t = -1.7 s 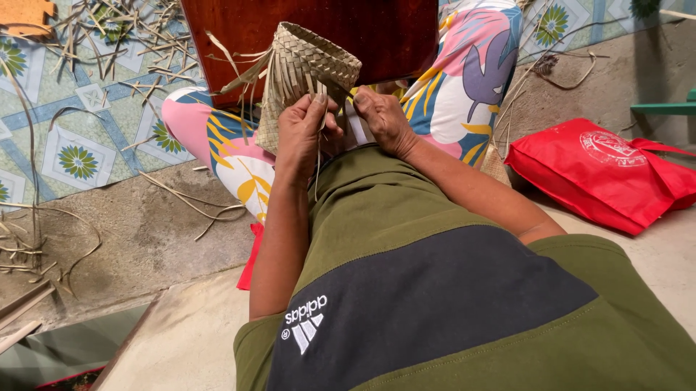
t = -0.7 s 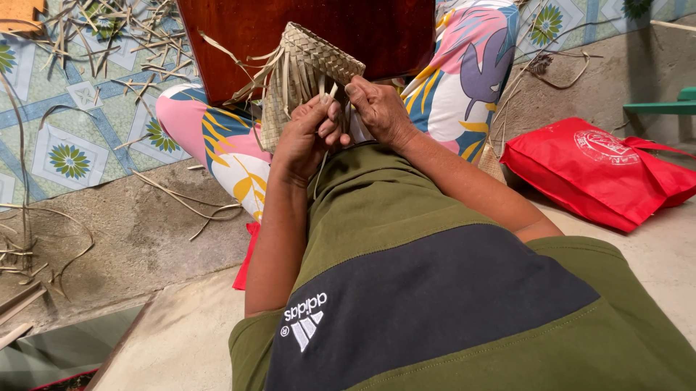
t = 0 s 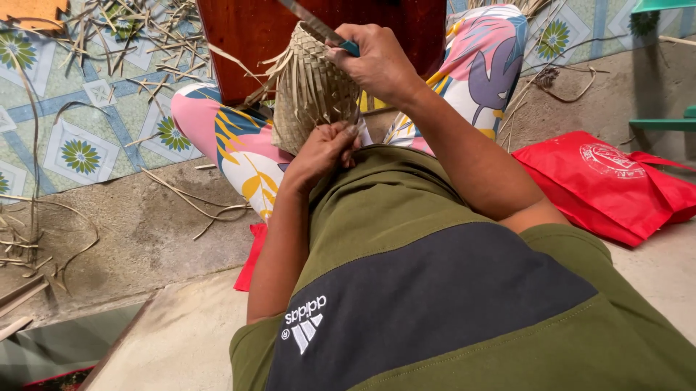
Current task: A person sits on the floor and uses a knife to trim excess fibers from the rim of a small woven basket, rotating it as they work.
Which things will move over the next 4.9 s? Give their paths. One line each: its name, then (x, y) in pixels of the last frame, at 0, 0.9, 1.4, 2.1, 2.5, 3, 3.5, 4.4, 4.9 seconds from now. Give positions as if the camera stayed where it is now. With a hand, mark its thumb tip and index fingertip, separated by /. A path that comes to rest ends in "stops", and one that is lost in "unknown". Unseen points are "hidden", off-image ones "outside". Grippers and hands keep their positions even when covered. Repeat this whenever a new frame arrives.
small woven straw basket: (313, 89) (318, 89) (312, 83) (296, 74) (294, 77) (293, 76) (290, 76) (302, 76) (300, 77)
knife with teal handle: (324, 30) (360, 51) (352, 39) (333, 27) (329, 26) (327, 28) (325, 30) (340, 94) (338, 94)
left hand: (355, 130)/(357, 144) (296, 80)/(296, 80) (289, 102)/(290, 82) (300, 94)/(274, 100) (288, 102)/(285, 109) (303, 104)/(303, 113) (297, 87)/(303, 91) (322, 98)/(329, 100) (320, 97)/(327, 101)
right hand: (332, 58)/(333, 60) (348, 76)/(345, 76) (339, 63)/(343, 72) (314, 45)/(317, 53) (310, 45)/(315, 53) (311, 50)/(312, 57) (310, 51)/(311, 58) (351, 86)/(354, 106) (347, 89)/(354, 108)

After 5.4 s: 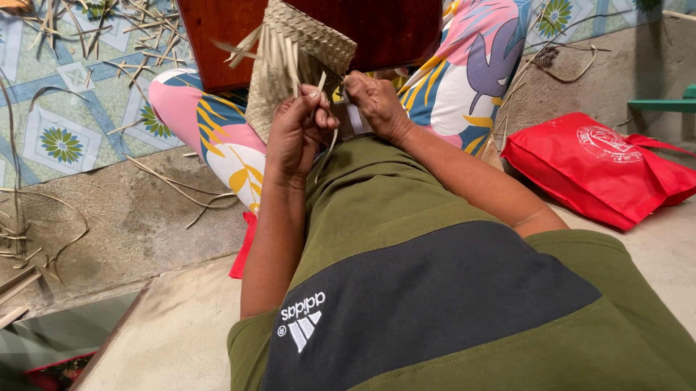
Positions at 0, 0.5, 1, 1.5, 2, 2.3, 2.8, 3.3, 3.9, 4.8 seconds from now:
small woven straw basket: (294, 65) (293, 75) (294, 80) (301, 70) (299, 69) (295, 71) (287, 71) (289, 68) (291, 63) (273, 67)
knife with teal handle: (339, 89) (339, 27) (350, 27) (347, 26) (350, 41) (340, 27) (329, 18) (331, 25) (325, 49) (316, 82)
left hand: (312, 96)/(315, 97) (327, 143)/(331, 151) (180, 50)/(180, 50) (280, 78)/(271, 79) (296, 96)/(291, 99) (295, 90)/(292, 111) (310, 95)/(283, 97) (292, 98)/(290, 95) (292, 77)/(300, 84) (291, 80)/(298, 81)
right hand: (349, 82)/(354, 98) (326, 51)/(326, 48) (336, 59)/(330, 52) (335, 59)/(328, 55) (339, 74)/(331, 67) (328, 60)/(329, 65) (318, 53)/(319, 56) (317, 53)/(318, 56) (338, 68)/(337, 69) (323, 79)/(332, 98)

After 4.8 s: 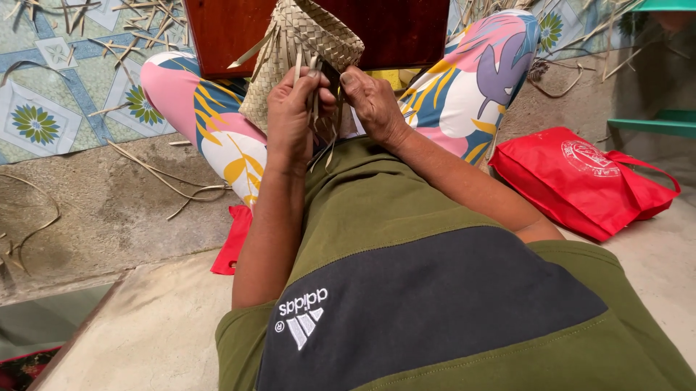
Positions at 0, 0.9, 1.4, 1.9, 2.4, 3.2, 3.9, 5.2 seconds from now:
small woven straw basket: (296, 61) (291, 62) (291, 61) (294, 63) (298, 66) (298, 67) (299, 62) (304, 40)
knife with teal handle: (337, 80) (330, 76) (331, 75) (336, 75) (337, 79) (336, 86) (362, 23) (368, 24)
left hand: (313, 75)/(319, 78) (314, 77)/(322, 75) (319, 73)/(324, 72) (323, 78)/(328, 83) (319, 80)/(322, 91) (310, 90)/(312, 91) (287, 102)/(289, 108) (309, 76)/(304, 75)
right hand: (345, 77)/(350, 97) (339, 68)/(348, 91) (343, 73)/(349, 91) (347, 71)/(356, 93) (347, 75)/(355, 94) (348, 80)/(358, 97) (348, 48)/(343, 29) (353, 48)/(358, 53)

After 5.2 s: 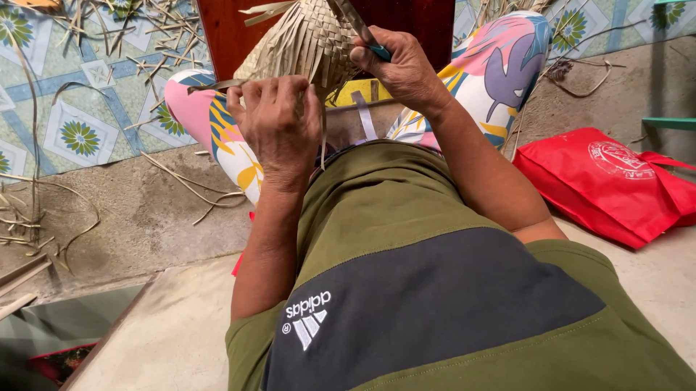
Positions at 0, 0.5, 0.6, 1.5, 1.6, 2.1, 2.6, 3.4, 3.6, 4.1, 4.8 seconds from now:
small woven straw basket: (301, 52) (306, 61) (301, 60) (287, 67) (288, 70) (283, 73) (282, 73) (289, 62) (296, 71) (315, 69) (328, 103)
knife with teal handle: (364, 33) (365, 35) (355, 39) (345, 44) (340, 67) (334, 69) (333, 80) (359, 19) (365, 18) (392, 36) (394, 44)
left hand: (307, 87)/(302, 86) (285, 50)/(282, 58) (291, 81)/(289, 86) (325, 84)/(334, 91) (326, 84)/(333, 90) (323, 87)/(330, 94) (316, 86)/(321, 90) (137, 84)/(144, 83) (68, 77)/(18, 64) (311, 102)/(306, 81) (280, 54)/(286, 60)
right hand: (349, 57)/(356, 61) (353, 62)/(354, 69) (346, 67)/(349, 66) (369, 64)/(365, 84) (357, 81)/(360, 106) (351, 79)/(355, 110) (345, 84)/(350, 109) (341, 42)/(336, 36) (347, 46)/(339, 41) (371, 67)/(363, 57) (379, 77)/(364, 70)

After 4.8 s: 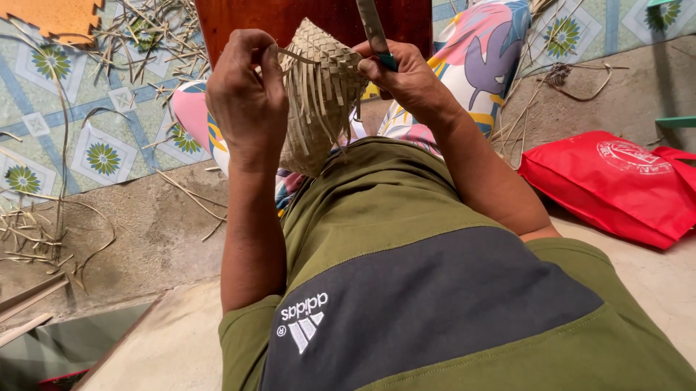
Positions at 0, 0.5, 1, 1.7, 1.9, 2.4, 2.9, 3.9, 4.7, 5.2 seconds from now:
small woven straw basket: (315, 92) (301, 71) (283, 79) (285, 76) (282, 76) (278, 82) (279, 75) (282, 76) (285, 74) (290, 66)
knife with teal handle: (375, 35) (372, 26) (352, 34) (334, 83) (332, 80) (328, 81) (325, 80) (327, 86) (327, 85) (333, 88)
left hand: (268, 47)/(272, 51) (277, 66)/(265, 68) (306, 107)/(307, 100) (319, 82)/(321, 83) (316, 82)/(320, 83) (313, 85)/(316, 84) (307, 85)/(311, 87) (310, 90)/(314, 91) stops
right hand: (363, 66)/(350, 63) (347, 47)/(343, 38) (336, 58)/(331, 55) (340, 77)/(345, 99) (338, 73)/(347, 100) (335, 77)/(347, 100) (339, 78)/(347, 98) (340, 83)/(354, 105) (338, 80)/(352, 105) (344, 83)/(359, 105)

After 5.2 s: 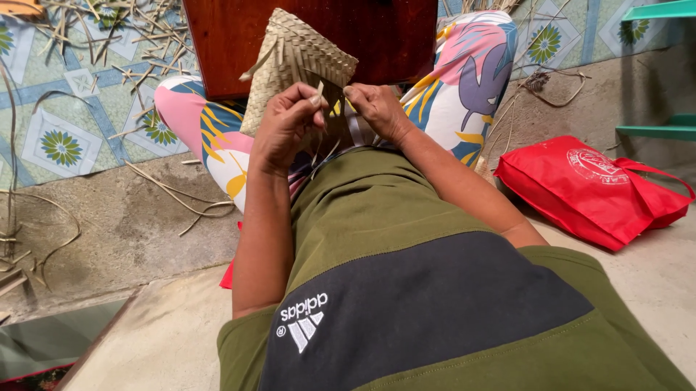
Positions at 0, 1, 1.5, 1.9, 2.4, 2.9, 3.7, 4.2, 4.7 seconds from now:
small woven straw basket: (294, 70) (293, 84) (302, 73) (304, 72) (300, 72) (294, 73) (298, 72) (283, 70) (279, 73)
knife with teal handle: (335, 93) (355, 32) (359, 37) (361, 29) (361, 28) (356, 31) (355, 36) (357, 39) (338, 42)
left hand: (317, 99)/(320, 100) (140, 103)/(96, 77) (294, 88)/(287, 92) (278, 72)/(277, 79) (304, 98)/(304, 100) (309, 99)/(315, 113) (332, 100)/(326, 85) (325, 78)/(331, 84) (309, 69)/(319, 81)
right hand: (347, 89)/(361, 112) (342, 67)/(339, 64) (344, 66)/(338, 64) (338, 43)/(334, 39) (338, 41)/(337, 36) (332, 44)/(331, 39) (333, 46)/(329, 43) (335, 51)/(329, 43) (363, 61)/(354, 85)

